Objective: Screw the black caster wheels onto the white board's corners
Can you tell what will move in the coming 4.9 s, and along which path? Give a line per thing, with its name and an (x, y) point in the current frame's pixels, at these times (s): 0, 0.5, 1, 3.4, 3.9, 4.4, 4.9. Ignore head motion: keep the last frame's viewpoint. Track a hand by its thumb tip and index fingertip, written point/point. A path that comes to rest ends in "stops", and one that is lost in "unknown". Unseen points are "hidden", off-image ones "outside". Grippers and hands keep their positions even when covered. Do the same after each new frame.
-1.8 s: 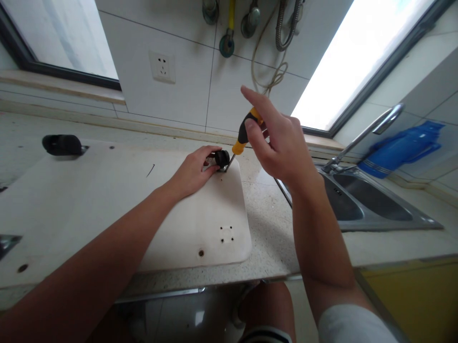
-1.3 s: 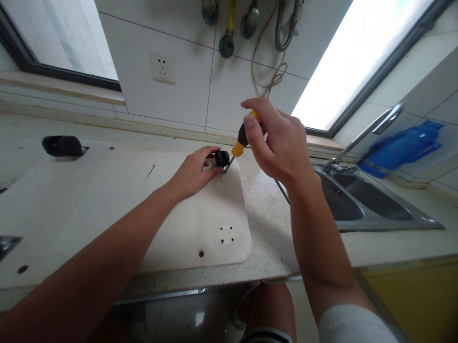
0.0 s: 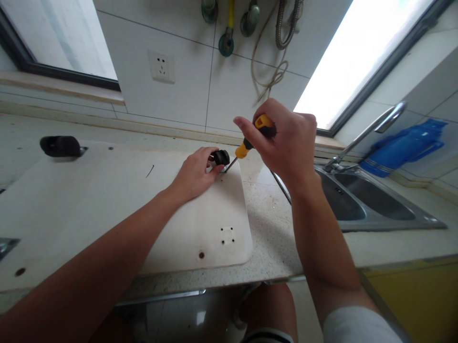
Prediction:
yellow and black screwdriver: (243, 150) (244, 149) (251, 145) outside outside outside hidden
left hand: (221, 166)/(222, 152) (222, 166)/(222, 151) (224, 165)/(222, 151) outside unknown
right hand: (236, 119)/(253, 127) (240, 114)/(255, 123) (250, 104)/(266, 121) outside outside unknown

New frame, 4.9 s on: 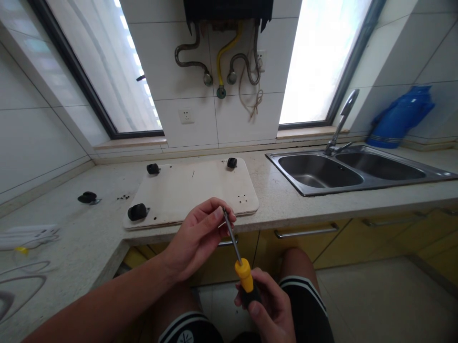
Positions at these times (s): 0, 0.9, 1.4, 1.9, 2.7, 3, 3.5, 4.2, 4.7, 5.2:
yellow and black screwdriver: (243, 270) (246, 277) (248, 278) (249, 277) (249, 278) (249, 276) (257, 265) (283, 187) (249, 123) (244, 131)
small dark screw: (224, 211) (229, 219) (232, 219) (235, 220) (235, 221) (233, 215) (247, 208) (262, 148) (224, 147) (228, 151)
left hand: (226, 210)/(227, 214) (230, 217)/(233, 222) (233, 219)/(234, 222) (236, 219)/(237, 218) (237, 219)/(239, 221) (231, 211)/(241, 211) (232, 163)/(228, 159) (229, 161)/(232, 155) (228, 163)/(232, 154) (231, 166)/(232, 153)
right hand: (256, 304)/(248, 275) (256, 316)/(250, 282) (261, 316)/(254, 284) (261, 314)/(255, 282) (262, 315)/(254, 284) (260, 311)/(255, 280) (266, 297)/(259, 270) (286, 201)/(292, 192) (256, 100)/(264, 109) (247, 107)/(255, 116)

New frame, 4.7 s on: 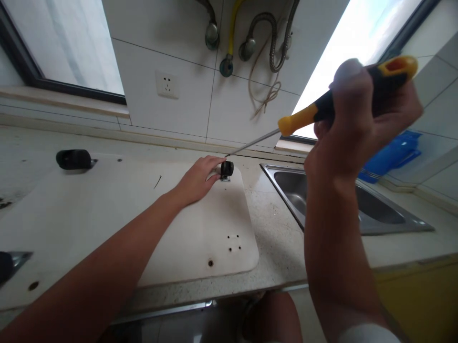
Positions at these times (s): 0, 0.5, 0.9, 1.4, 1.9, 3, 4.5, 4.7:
yellow and black screwdriver: (295, 122) (279, 136) (275, 137) (275, 138) (258, 144) (228, 157) (233, 157) (235, 157)
small dark screw: (227, 156) (234, 168) (233, 171) (235, 172) (233, 176) (227, 180) stops
left hand: (218, 174)/(227, 161) (222, 178)/(227, 159) (221, 178)/(228, 159) (224, 180)/(227, 160) (228, 185)/(228, 168) (226, 186)/(221, 175) (227, 186)/(225, 171) (227, 187)/(226, 171)
right hand: (349, 70)/(354, 100) (316, 82)/(323, 112) (306, 76)/(309, 103) (305, 80)/(309, 105) (272, 94)/(295, 118) (211, 138)/(229, 135) (227, 131)/(225, 122) (233, 124)/(227, 120)

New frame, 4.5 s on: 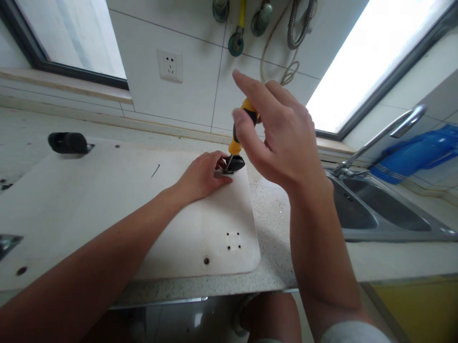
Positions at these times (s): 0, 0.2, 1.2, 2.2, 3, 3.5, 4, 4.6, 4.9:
left hand: (229, 179)/(229, 163) (230, 179)/(229, 163) (227, 179)/(224, 156) (201, 155)/(204, 152) (208, 170)/(226, 171) (206, 165)/(221, 163) stops
right hand: (229, 111)/(228, 101) (237, 101)/(231, 100) (234, 107)/(230, 92) (239, 102)/(234, 90) (230, 110)/(218, 92) (240, 104)/(235, 96) (235, 109)/(224, 94) (238, 109)/(230, 98) (232, 113)/(230, 102)

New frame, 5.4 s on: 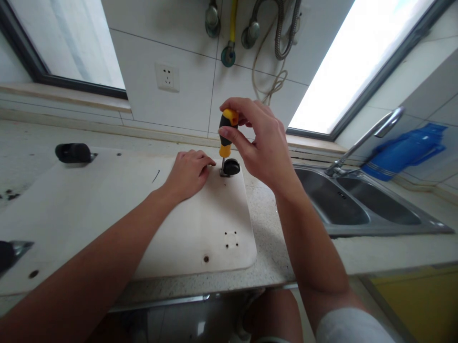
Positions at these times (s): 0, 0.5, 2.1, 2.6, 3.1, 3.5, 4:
yellow and black screwdriver: (225, 149) (224, 149) hidden hidden outside outside outside
small dark screw: hidden hidden hidden hidden outside (106, 333) hidden
left hand: (204, 168)/(214, 167) (204, 168)/(214, 167) outside outside outside/(2, 127) unknown

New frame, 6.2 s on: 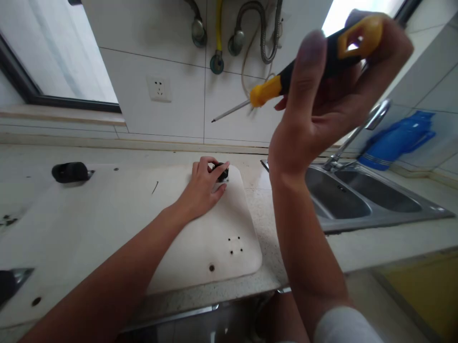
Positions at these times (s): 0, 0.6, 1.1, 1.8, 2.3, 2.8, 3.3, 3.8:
yellow and black screwdriver: (263, 92) (233, 116) (224, 128) (214, 139) (212, 144) stops
small dark screw: (213, 121) (215, 147) (213, 161) (211, 177) stops
left hand: (221, 183)/(228, 163) (227, 188)/(235, 166) (237, 203)/(239, 174) (241, 207)/(245, 183) stops
right hand: (321, 39)/(349, 31) (239, 80)/(249, 60) unknown

